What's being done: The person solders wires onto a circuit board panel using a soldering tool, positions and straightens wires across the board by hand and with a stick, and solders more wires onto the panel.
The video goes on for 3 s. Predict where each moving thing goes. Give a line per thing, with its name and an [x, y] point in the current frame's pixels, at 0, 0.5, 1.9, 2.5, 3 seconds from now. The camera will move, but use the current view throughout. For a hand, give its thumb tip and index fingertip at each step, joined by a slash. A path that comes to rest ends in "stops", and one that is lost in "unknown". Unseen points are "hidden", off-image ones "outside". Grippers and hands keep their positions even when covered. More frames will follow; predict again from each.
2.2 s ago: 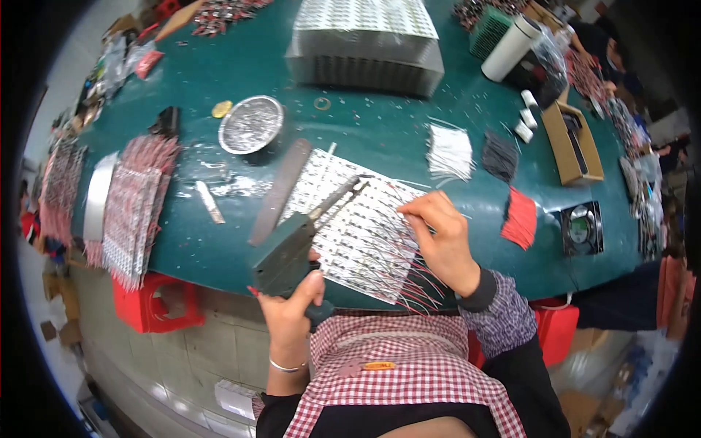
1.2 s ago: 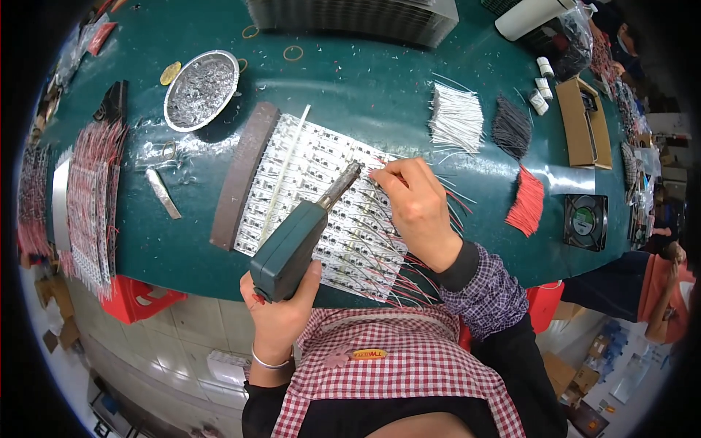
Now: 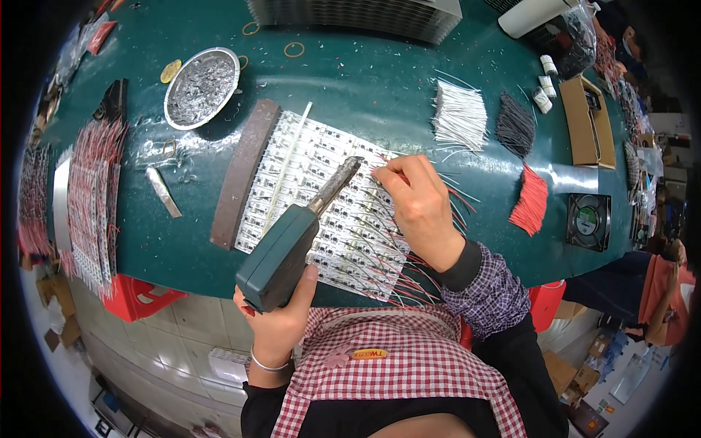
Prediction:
green soldering gun: [287, 240] [278, 248] [287, 256] [287, 261] [297, 262]
small bunch of red wires: [376, 171] [398, 178] [371, 184] [365, 195] [366, 194]
left hand: [309, 270]/[293, 253] [300, 275]/[284, 258] [304, 282]/[290, 269] [304, 291]/[289, 273] [309, 287]/[295, 281]
right hand: [393, 189]/[383, 172] [422, 198]/[411, 178] [390, 201]/[380, 185] [391, 210]/[376, 195] [388, 211]/[375, 195]

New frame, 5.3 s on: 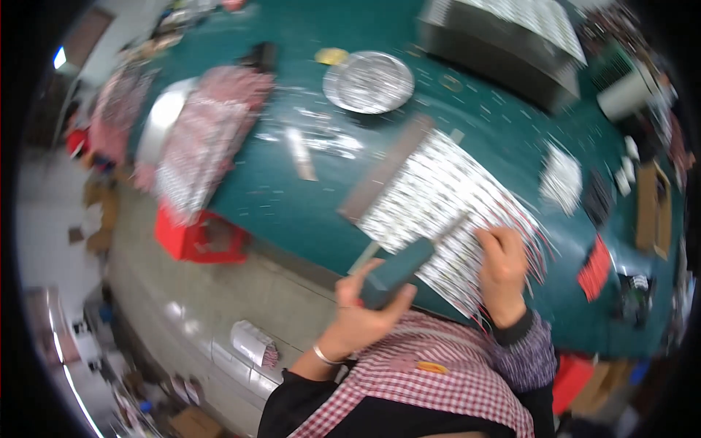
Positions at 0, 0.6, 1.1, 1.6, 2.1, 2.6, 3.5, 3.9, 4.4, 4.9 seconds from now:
green soldering gun: [405, 264] [410, 265] [397, 267] [400, 267] [389, 269] [381, 274] [391, 279] [380, 281] [373, 284] [381, 287]
small bunch of red wires: hidden hidden [476, 231] [476, 231] [476, 231] [470, 239] [468, 238] [469, 238] [464, 247] [462, 246]
left hand: [407, 291]/[396, 276] [412, 289]/[396, 273] [403, 298]/[389, 284] [405, 299]/[390, 283] [396, 298]/[390, 276] [387, 300]/[381, 279] [396, 306]/[388, 296] [383, 305]/[379, 286] [379, 309]/[373, 289] [387, 316]/[373, 296]
right hand: [487, 248]/[482, 234] [491, 247]/[485, 233] [485, 252]/[482, 234] [485, 250]/[480, 233] [485, 252]/[482, 233] [484, 260]/[477, 242] [480, 259]/[474, 242] [480, 257]/[475, 243] [475, 264]/[471, 252] [471, 260]/[467, 251]

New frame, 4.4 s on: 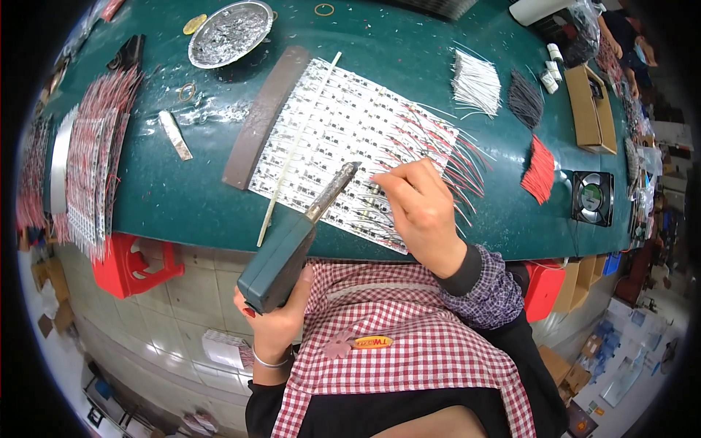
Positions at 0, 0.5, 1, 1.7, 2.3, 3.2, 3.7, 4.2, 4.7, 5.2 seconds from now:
green soldering gun: [286, 247] [297, 248] [282, 255] [282, 263] [297, 258] [282, 266] [289, 268] [288, 268] [277, 275] [283, 279]
small bunch of red wires: [375, 176] [373, 176] [373, 176] [369, 188] [369, 186] [373, 192] [366, 195] [367, 195] [368, 199] [361, 205]
left hand: [303, 273]/[287, 253] [315, 278]/[292, 261] [306, 281]/[287, 261] [303, 286]/[286, 265] [310, 283]/[301, 276] [306, 287]/[294, 279] [306, 292]/[292, 282] [307, 295]/[298, 291] [300, 298]/[285, 280] [304, 302]/[293, 294]
right hand: [394, 192]/[383, 179] [389, 189]/[379, 179] [396, 192]/[380, 180] [384, 197]/[378, 192] [388, 202]/[376, 192] [391, 206]/[381, 197] [382, 205]/[370, 200] [387, 211]/[374, 201] [384, 210]/[376, 203] [374, 215]/[367, 209]

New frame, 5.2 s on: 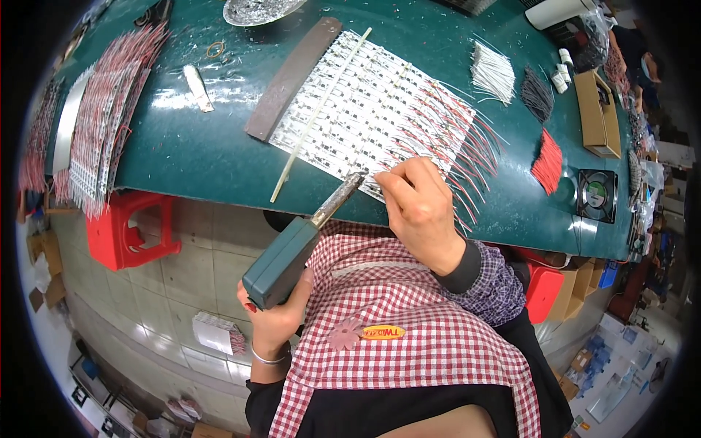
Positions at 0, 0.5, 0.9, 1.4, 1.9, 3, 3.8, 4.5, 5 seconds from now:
green soldering gun: [289, 247] [290, 249] [286, 250] [294, 247] [258, 238] [169, 166] [172, 228] [208, 252] [277, 264]
single red wire: hidden hidden hidden hidden hidden hidden hidden [548, 141] [375, 187]
left hand: [309, 274]/[297, 265] [308, 273]/[300, 266] [307, 276]/[295, 264] [310, 271]/[299, 262] [283, 258]/[265, 244] [197, 177]/[188, 166] [207, 229]/[184, 216] [241, 256]/[219, 240] [297, 283]/[282, 265]
right hand: [389, 187]/[383, 179] [389, 187]/[388, 185] [388, 187]/[385, 183] [388, 187]/[380, 177] [388, 186]/[380, 177] [551, 165]/[553, 164] [544, 151]/[548, 151] [553, 138]/[553, 134] [376, 194]/[382, 191]

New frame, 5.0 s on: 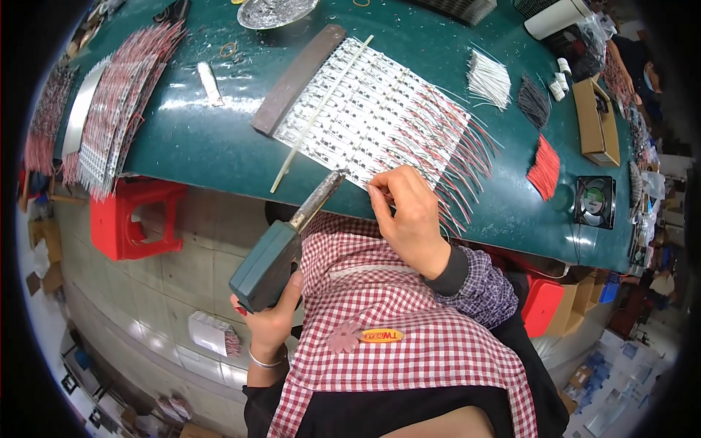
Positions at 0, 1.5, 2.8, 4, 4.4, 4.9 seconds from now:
green soldering gun: [274, 252] [215, 218] [219, 92] stops
long thin pale stick: [319, 112] [319, 112] [333, 95] [288, 233] [282, 224] [310, 173]
left hand: [293, 276]/[279, 257] [249, 241]/[228, 213] [288, 157]/[276, 155] [261, 304]/[267, 301] [254, 295]/[255, 288] [273, 250]/[278, 245]
right hand: [374, 190]/[380, 187] [379, 189]/[382, 186] [400, 161]/[430, 108] unknown

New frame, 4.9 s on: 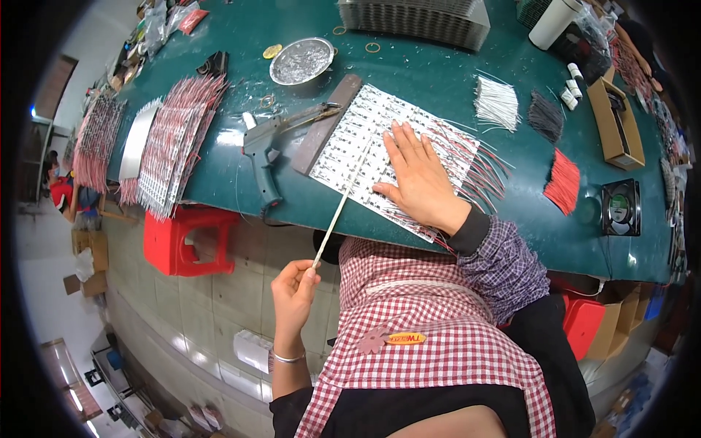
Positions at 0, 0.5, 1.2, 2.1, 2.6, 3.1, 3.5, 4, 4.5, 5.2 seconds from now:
long thin pale stick: [343, 204] [339, 209] [345, 205] [335, 213] [341, 210] [349, 193] [356, 180] [362, 169] [374, 147] [397, 162]
left hand: [312, 268]/[317, 265] [305, 286]/[309, 282] [315, 267]/[319, 257] [302, 282]/[305, 271] [306, 273]/[318, 266] [313, 254]/[318, 245] [320, 247]/[324, 238] [329, 236]/[333, 229] [339, 211]/[341, 200] [362, 239]/[371, 206]
right hand: [377, 186]/[390, 136] [377, 187]/[386, 137] [381, 186]/[385, 142] [381, 146]/[382, 139] [379, 152]/[381, 144] [399, 136]/[394, 121] [414, 131]/[409, 110] [413, 132]/[407, 115] [410, 133]/[404, 111] [411, 110]/[415, 111]

